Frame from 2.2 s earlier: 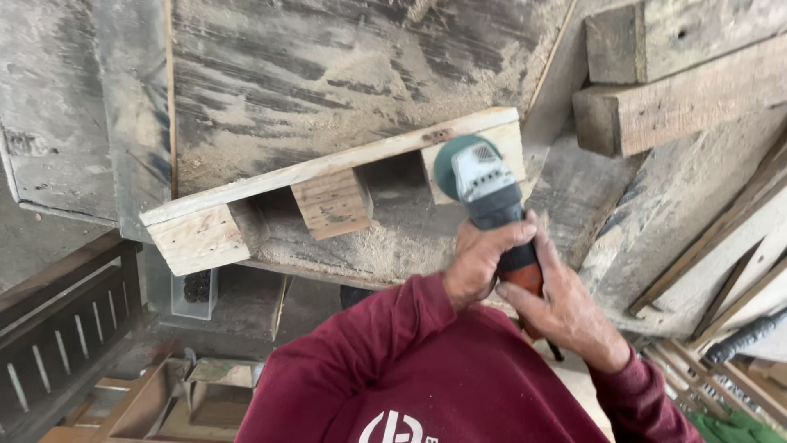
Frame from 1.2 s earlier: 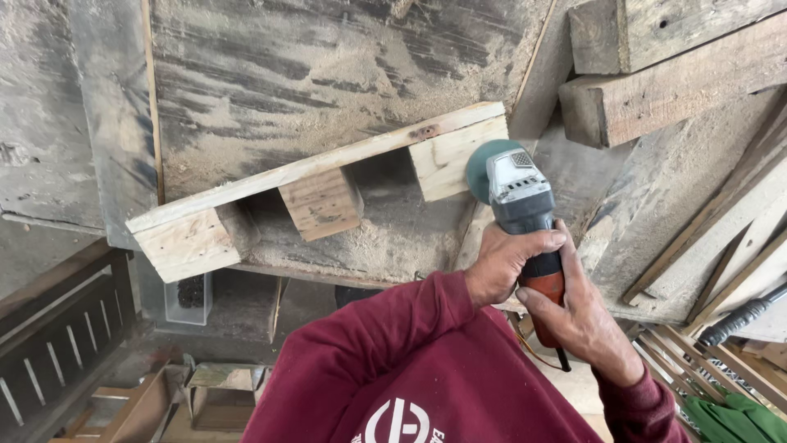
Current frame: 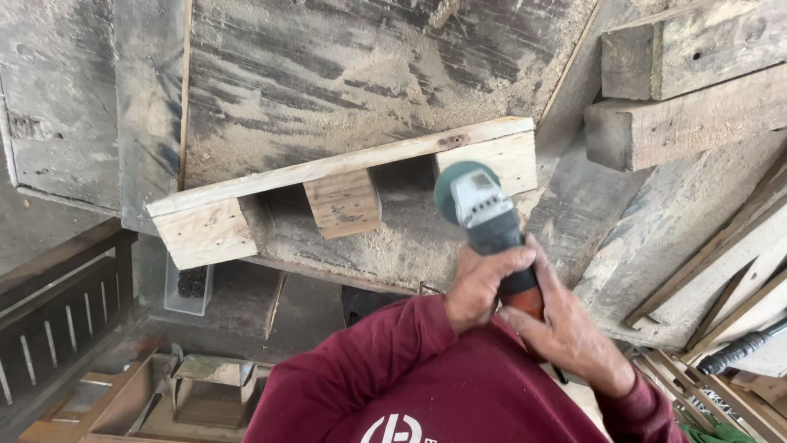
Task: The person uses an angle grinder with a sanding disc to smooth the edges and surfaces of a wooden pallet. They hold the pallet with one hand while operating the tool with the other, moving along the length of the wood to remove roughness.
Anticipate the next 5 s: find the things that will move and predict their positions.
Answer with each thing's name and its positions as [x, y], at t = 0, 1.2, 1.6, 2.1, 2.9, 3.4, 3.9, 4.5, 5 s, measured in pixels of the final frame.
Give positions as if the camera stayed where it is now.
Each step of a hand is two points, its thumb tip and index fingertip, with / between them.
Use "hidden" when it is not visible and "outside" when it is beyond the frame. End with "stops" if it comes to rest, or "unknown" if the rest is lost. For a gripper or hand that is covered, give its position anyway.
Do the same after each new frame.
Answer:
orange and black angle grinder: [497, 236] [475, 239] [379, 207] [351, 191] [423, 193] [503, 218] [496, 282] [524, 284] [424, 287]
left hand: [530, 252]/[524, 236] [498, 254]/[507, 235] [399, 221]/[406, 200] [372, 210]/[377, 184] [444, 213]/[445, 183] [528, 239]/[529, 217] [521, 310]/[519, 291] [542, 321]/[541, 282] [392, 321]/[402, 277]
right hand: [506, 306]/[537, 230] [464, 307]/[512, 241] [383, 277]/[411, 199] [370, 262]/[383, 179] [425, 262]/[457, 186] [489, 290]/[543, 217] [489, 351]/[532, 287] [493, 335]/[552, 285] [407, 324]/[425, 270]

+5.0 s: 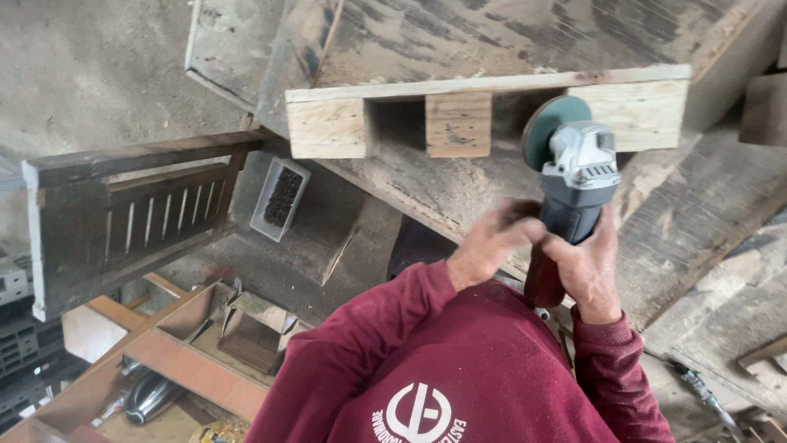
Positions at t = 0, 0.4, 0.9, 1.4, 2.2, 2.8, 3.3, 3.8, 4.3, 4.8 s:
orange and black angle grinder: [571, 206] [524, 166] [511, 166] [535, 153] [549, 171] [555, 147] [551, 113] [557, 114] [530, 90] [487, 79]
wooden pallet plank with three blocks: [461, 112] [454, 113] [458, 63] [422, 71] [452, 54] [437, 40] [408, 40] [365, 30] [377, 22] [380, 33]
left hand: [535, 227]/[539, 205] [451, 164]/[439, 126] [428, 49]/[427, 30] [444, 254]/[467, 211] [463, 113]/[454, 17] [441, 56]/outside [399, 45]/outside [326, 47]/[319, 38] [388, 78]/[330, 58] [386, 97]/[421, 4]
right hand: [544, 239]/[573, 192] [494, 197]/[527, 158] [474, 193]/[515, 161] [498, 177]/[537, 147] [517, 183]/[533, 167] [519, 165]/[541, 147] [520, 144]/[541, 117] [528, 147]/[545, 112] [494, 128]/[515, 102] [450, 107]/[478, 87]

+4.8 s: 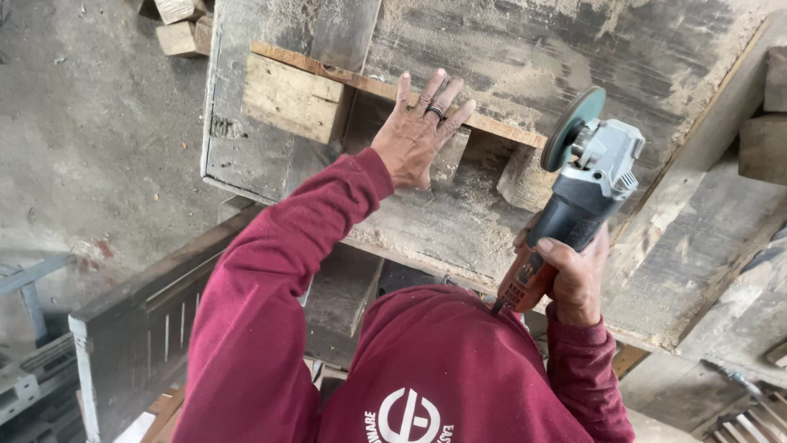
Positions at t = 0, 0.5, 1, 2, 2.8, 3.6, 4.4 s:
orange and black angle grinder: [574, 207] [569, 203] [607, 204] [609, 272] [552, 284] [726, 379] outside
wooden pallet plank with three blocks: [430, 133] [474, 103] [519, 149] [526, 178] [500, 211] [510, 199] [534, 214]
left hand: [431, 180]/[469, 101] [471, 162]/[481, 63] [529, 214]/[536, 119] [428, 222]/[432, 169] [426, 257]/[431, 194] [627, 225]/[650, 129] [626, 236]/[671, 152]
right hand: [543, 239]/[559, 205] [535, 233]/[543, 204] [570, 232]/[592, 196] [582, 303]/[593, 276] [531, 328]/[546, 289] [691, 396]/[713, 361] [782, 396]/outside

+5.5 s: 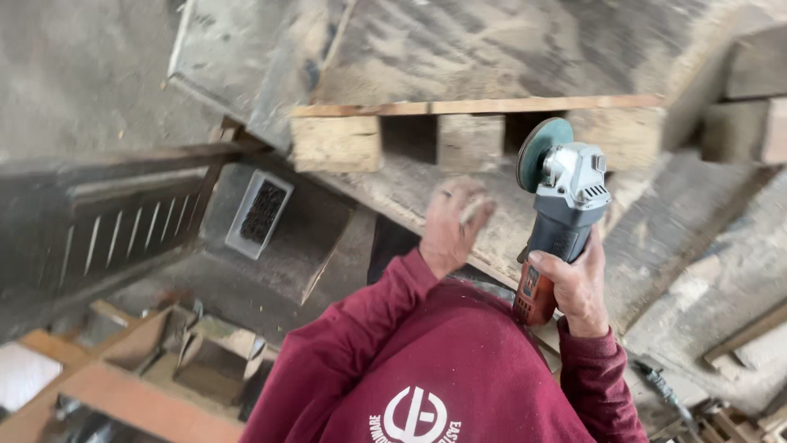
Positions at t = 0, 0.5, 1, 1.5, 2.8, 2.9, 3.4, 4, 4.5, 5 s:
orange and black angle grinder: [559, 224] [412, 188] [398, 135] [411, 109] [398, 178] [391, 180] [353, 161] [349, 143] [378, 104] [387, 89]
left hand: [492, 208]/[480, 184] [422, 201]/[432, 189] [412, 246]/[371, 173] [448, 214]/[406, 163] [405, 175]/[414, 164] [401, 177]/[411, 166] [355, 151]/[370, 143] [350, 138]/[367, 132] [377, 99]/[397, 91] [390, 86]/[397, 75]
right hand: [535, 257]/[557, 215] [407, 242]/[426, 184] [398, 187]/[420, 137] [416, 154]/[430, 107] [401, 231]/[414, 162] [393, 232]/[410, 163] [360, 211]/[378, 145] [357, 196]/[382, 139] [389, 157]/[399, 83] [415, 135]/[400, 64]

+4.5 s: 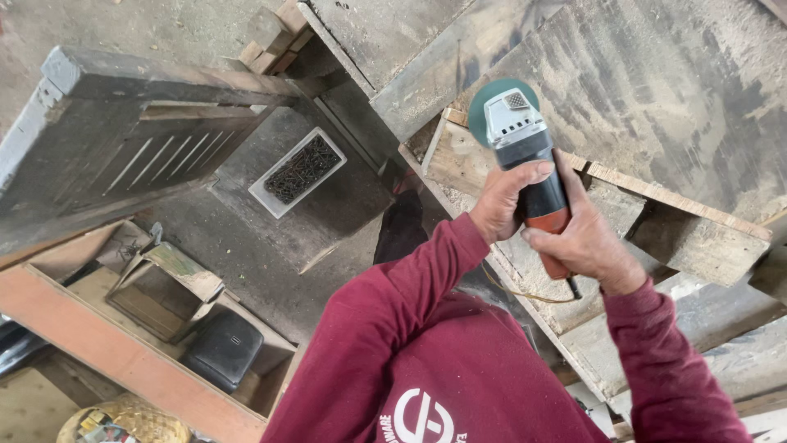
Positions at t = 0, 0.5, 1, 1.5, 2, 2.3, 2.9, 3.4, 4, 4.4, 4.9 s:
orange and black angle grinder: [529, 166] [543, 152] [608, 184] [577, 171] [582, 169] [621, 198] [665, 233] [676, 244] [766, 286] [785, 284] [764, 275]
left hand: [541, 168]/[548, 155] [558, 159]/[556, 138] [629, 196]/[627, 176] [596, 181]/[593, 162] [601, 179]/[598, 161] [645, 209]/[640, 190] [690, 246]/[684, 228] [703, 260]/[696, 238] [786, 304]/[779, 291] outside outside/[776, 275]
right hand: [525, 232]/[558, 151] [557, 216]/[567, 129] [613, 249]/[638, 170] [586, 236]/[606, 154] [592, 234]/[607, 152] [628, 262]/[649, 184] [659, 293]/[693, 220] [671, 303]/[701, 234] [740, 338]/outside [752, 333]/outside [737, 325]/outside

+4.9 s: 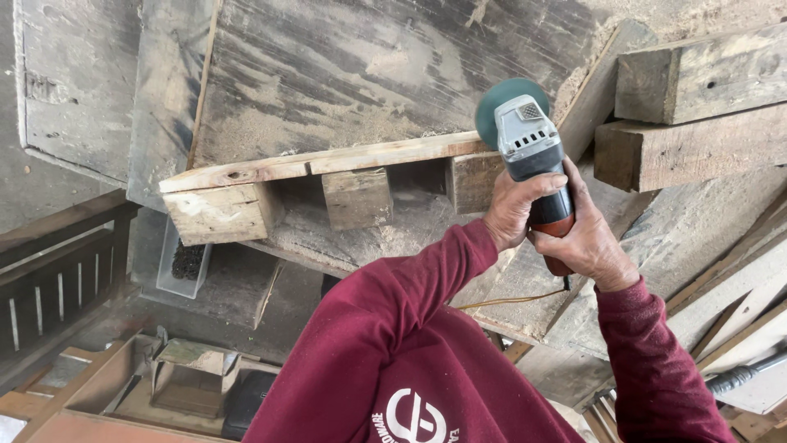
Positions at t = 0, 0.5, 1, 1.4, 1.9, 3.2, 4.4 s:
orange and black angle grinder: [537, 169] [493, 176] [569, 187] [490, 267] [384, 281] [321, 266] [366, 278]
left hand: [556, 180]/[557, 160] [514, 190]/[510, 166] [590, 203]/[591, 185] [505, 286]/[505, 260] [395, 292]/[404, 273] [322, 288]/[339, 274] [370, 301]/[384, 285]
right hand: [531, 236]/[566, 150] [501, 242]/[522, 158] [549, 256]/[603, 179] [479, 336]/[519, 259] [386, 351]/[415, 268] [320, 345]/[359, 275] [356, 346]/[403, 285]

